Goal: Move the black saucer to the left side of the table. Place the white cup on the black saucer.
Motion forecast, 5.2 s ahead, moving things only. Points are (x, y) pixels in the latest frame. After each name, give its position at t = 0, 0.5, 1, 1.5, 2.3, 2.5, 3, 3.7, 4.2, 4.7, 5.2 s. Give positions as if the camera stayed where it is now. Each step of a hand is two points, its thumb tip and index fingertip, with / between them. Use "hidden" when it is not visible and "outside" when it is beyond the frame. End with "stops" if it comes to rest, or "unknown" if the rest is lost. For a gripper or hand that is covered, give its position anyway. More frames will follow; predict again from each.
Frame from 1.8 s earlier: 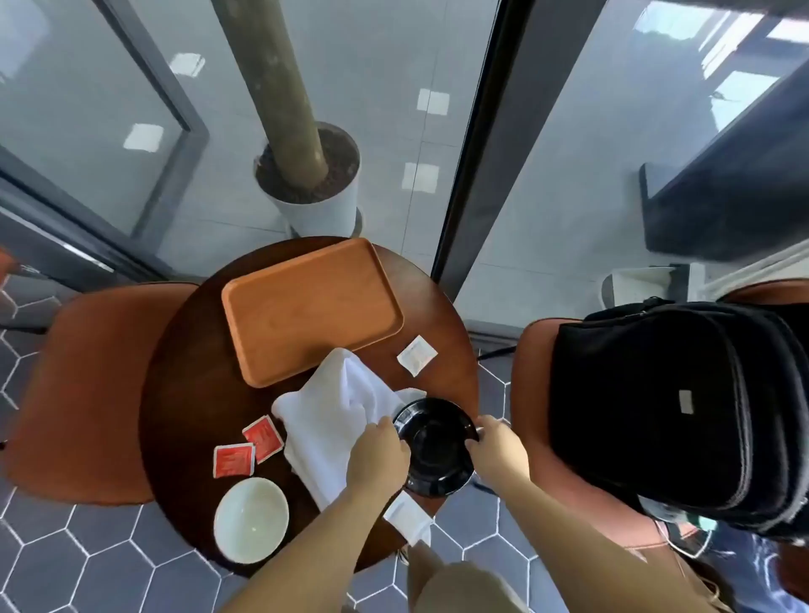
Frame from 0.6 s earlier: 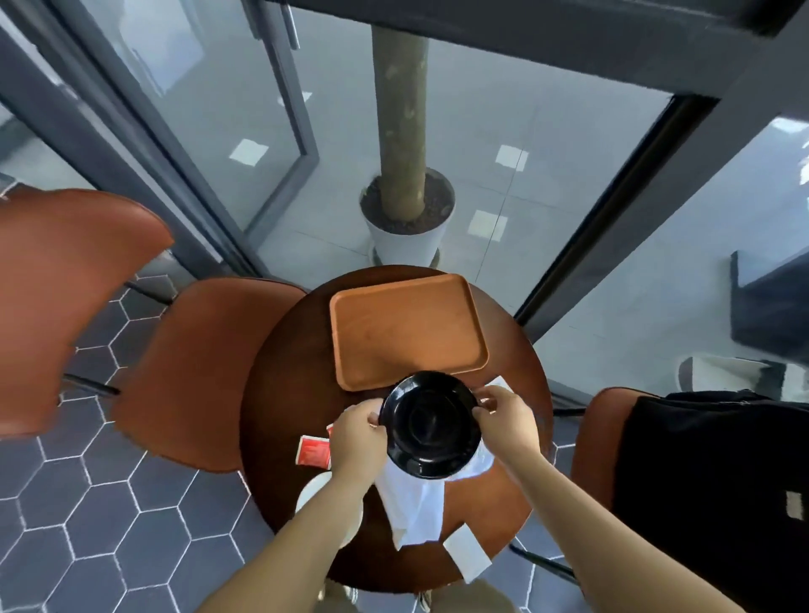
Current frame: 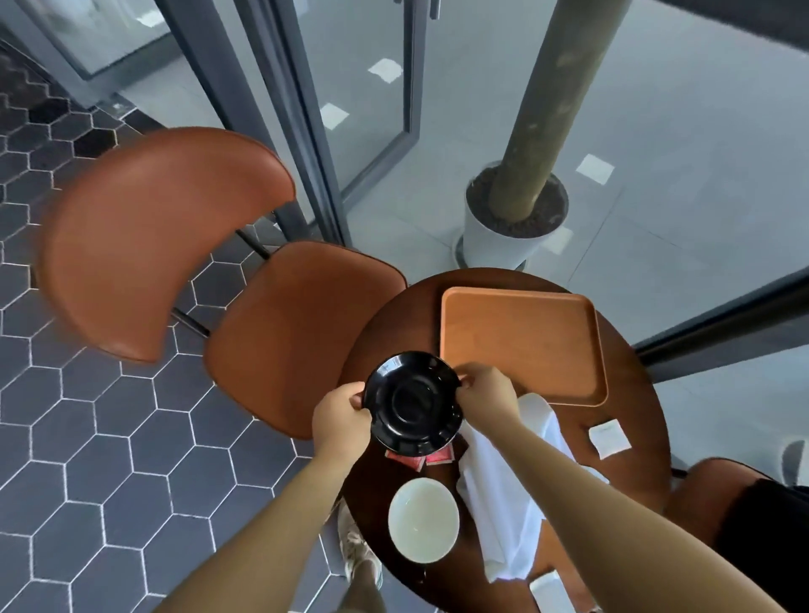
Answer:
black saucer: (412, 403) (389, 370) (387, 366) (391, 357) (394, 346) stops
white cup with black exterior: (423, 519) (423, 519) (423, 519) (423, 519) (423, 519) (423, 519) (423, 519) (423, 519) (423, 519) (426, 499) (424, 435)
left hand: (356, 417)/(372, 407) (342, 383)/(346, 358) (374, 407)/(347, 359) (379, 403)/(356, 356) (380, 388)/(359, 343) (380, 389)/(360, 344) (376, 420)/(371, 397) stops
right hand: (468, 394)/(449, 373) (433, 357)/(421, 350) (407, 384)/(414, 346) (402, 396)/(419, 341) (404, 385)/(420, 334) (402, 386)/(419, 332) (448, 422)/(452, 406) (456, 545)/(462, 555) (414, 567)/(429, 577) (429, 549)/(432, 571) (429, 482)/(429, 482)

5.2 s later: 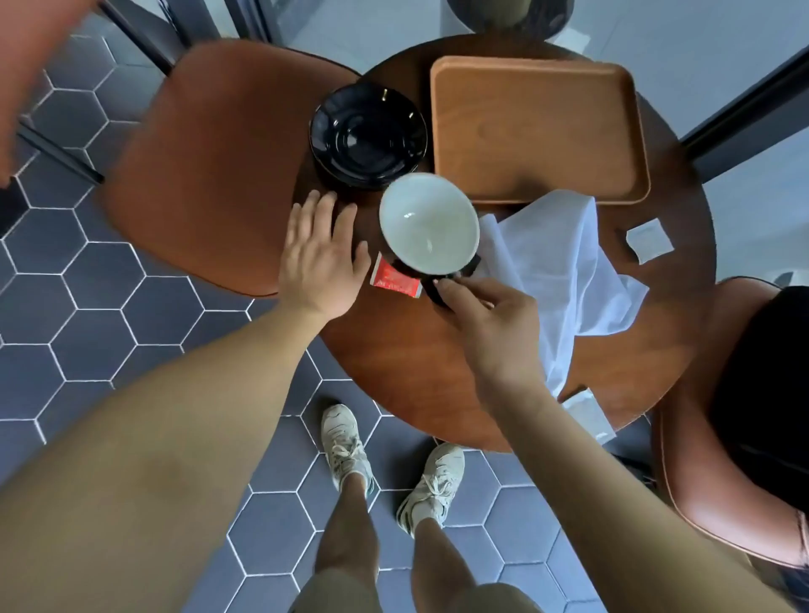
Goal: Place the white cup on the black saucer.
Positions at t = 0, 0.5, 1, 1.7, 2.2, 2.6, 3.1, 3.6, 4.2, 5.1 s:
white cup with black exterior: (429, 227) (382, 114) (371, 116) (373, 123) (373, 123) (373, 121) (372, 122) (374, 119) (371, 111) (369, 112)
left hand: (358, 242)/(344, 207) (357, 240)/(344, 208) (355, 240)/(343, 208) (357, 241)/(345, 207) (374, 208)/(350, 184) (386, 167)/(351, 162) (397, 170)/(372, 170) (396, 157)/(384, 178) (367, 153)/(359, 185) (354, 153)/(342, 152)
right hand: (442, 282)/(440, 290) (397, 153)/(390, 180) (384, 154)/(383, 183) (415, 321)/(434, 272) (421, 323)/(444, 270) (422, 323)/(444, 265) (437, 315)/(450, 262) stops

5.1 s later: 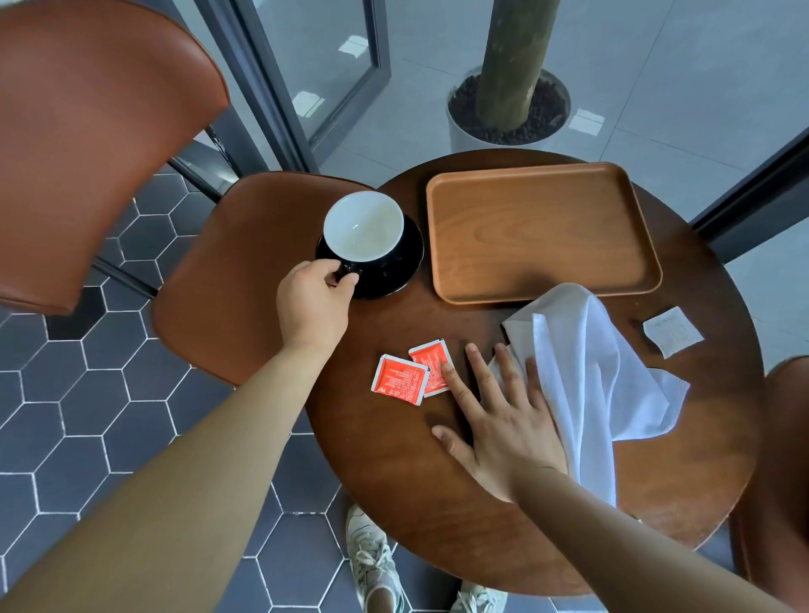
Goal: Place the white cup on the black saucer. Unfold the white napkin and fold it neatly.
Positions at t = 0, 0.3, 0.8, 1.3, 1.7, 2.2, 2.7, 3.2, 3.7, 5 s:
white cloth napkin: (588, 379) (588, 379) (588, 379) (588, 379) (588, 379) (578, 406) (560, 372) (647, 310) (558, 330) (600, 320)
left hand: (350, 269)/(341, 268) (346, 271)/(337, 267) (350, 275)/(335, 264) (418, 366)/(429, 345) (500, 368)/(499, 343) (542, 344)/(545, 357) (459, 277)/(466, 279) (415, 189)/(422, 171) (451, 234)/(430, 199) (461, 416)/(458, 408)
right hand: (438, 423)/(453, 362) (438, 423)/(452, 362) (438, 423)/(453, 362) (460, 417)/(467, 364) (590, 386)/(612, 355) (633, 369)/(635, 354) (682, 348)/(681, 355) outside (695, 230)/(707, 184) (695, 390)/(696, 404)

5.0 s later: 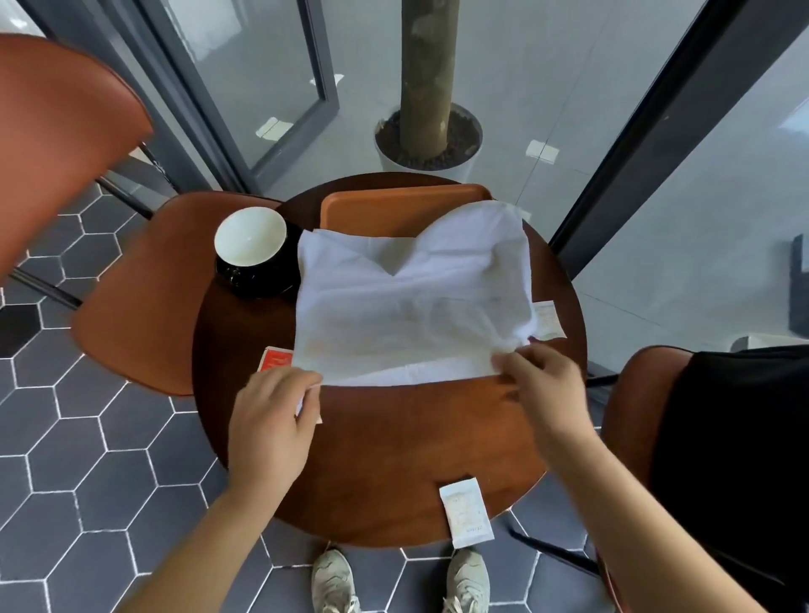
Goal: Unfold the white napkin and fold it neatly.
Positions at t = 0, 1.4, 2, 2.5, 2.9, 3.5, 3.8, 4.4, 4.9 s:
white cloth napkin: (415, 303) (440, 347) (440, 345) (441, 355) (445, 355) (453, 331) (420, 294) (404, 259) (420, 279)
left hand: (309, 388)/(311, 383) (269, 452)/(279, 442) (277, 465)/(282, 461) (277, 448)/(286, 435) (269, 414)/(277, 403) (258, 363)/(255, 352) (250, 314)/(247, 303) (270, 256)/(270, 244) (292, 360)/(284, 347)
right hand: (496, 360)/(498, 371) (613, 408)/(605, 377) (626, 409)/(635, 400) (642, 411)/(639, 403) (614, 373)/(619, 372) (599, 319)/(595, 317) (582, 275)/(574, 274) (549, 231)/(545, 235) (553, 264)/(556, 260)

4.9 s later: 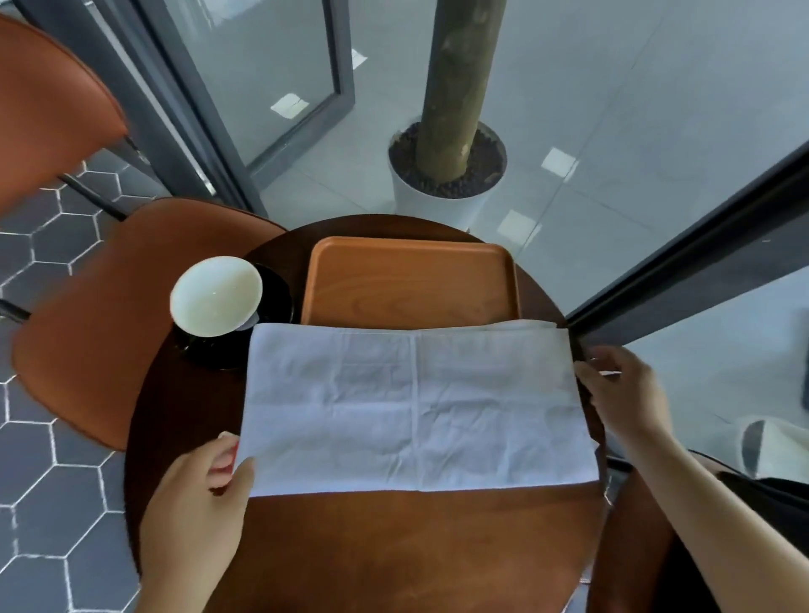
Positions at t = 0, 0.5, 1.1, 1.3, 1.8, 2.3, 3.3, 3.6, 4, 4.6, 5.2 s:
white cloth napkin: (417, 408) (417, 408) (416, 402) (416, 402) (417, 404) (418, 410) (380, 481) (380, 509) (412, 464) (464, 451) (479, 443)
left hand: (249, 460)/(242, 441) (246, 464)/(245, 465) (243, 464)/(240, 468) (251, 467)/(240, 465) (256, 483)/(248, 497) (240, 493)/(236, 484) (205, 544)/(204, 529) (312, 507)/(315, 484) (428, 504)/(420, 471) (569, 512)/(564, 496) (600, 512)/(603, 507)
right hand: (579, 363)/(583, 356) (561, 341)/(559, 347) (564, 350)/(569, 346) (578, 403)/(580, 401) (578, 426)/(588, 417) (594, 433)/(603, 421) (378, 465)/(384, 434) (300, 351)/(318, 380) (383, 353)/(390, 361) (502, 355)/(505, 358) (528, 370)/(533, 366)

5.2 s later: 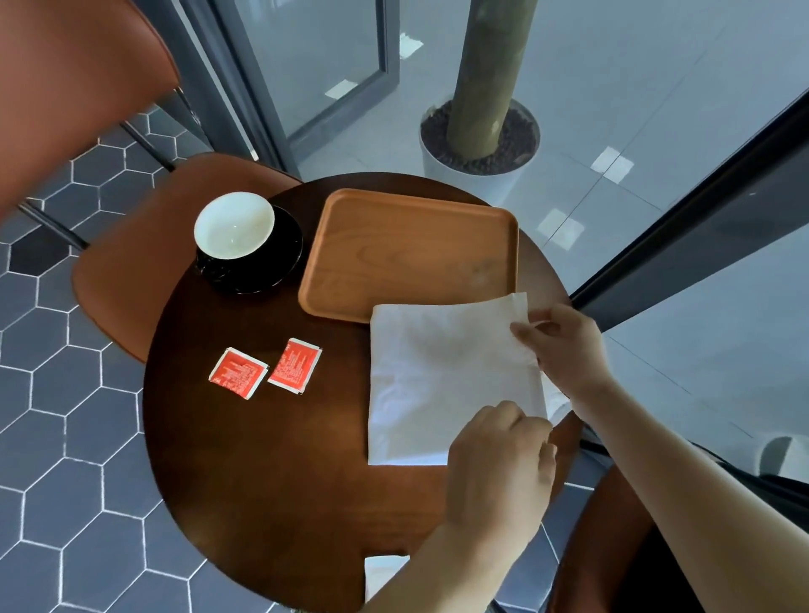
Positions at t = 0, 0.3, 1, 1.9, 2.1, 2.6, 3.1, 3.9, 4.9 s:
white cloth napkin: (453, 382) (452, 382) (448, 384) (409, 384) (406, 377) (399, 383) (387, 421) (387, 403) (389, 394)
left hand: (552, 448)/(556, 444) (467, 430)/(466, 409) (383, 405)/(376, 401) (333, 422)/(328, 402) (338, 462)/(336, 416) (316, 454)/(319, 435) (306, 485)/(312, 474) (312, 445)/(316, 439) (312, 392)/(312, 392)
right hand: (512, 324)/(519, 322) (530, 345)/(524, 332) (503, 429)/(500, 426) (491, 442)/(481, 424) (485, 435)/(479, 427) (482, 446)/(480, 435) (484, 489)/(481, 482) (474, 411)/(469, 402) (451, 350)/(457, 342)

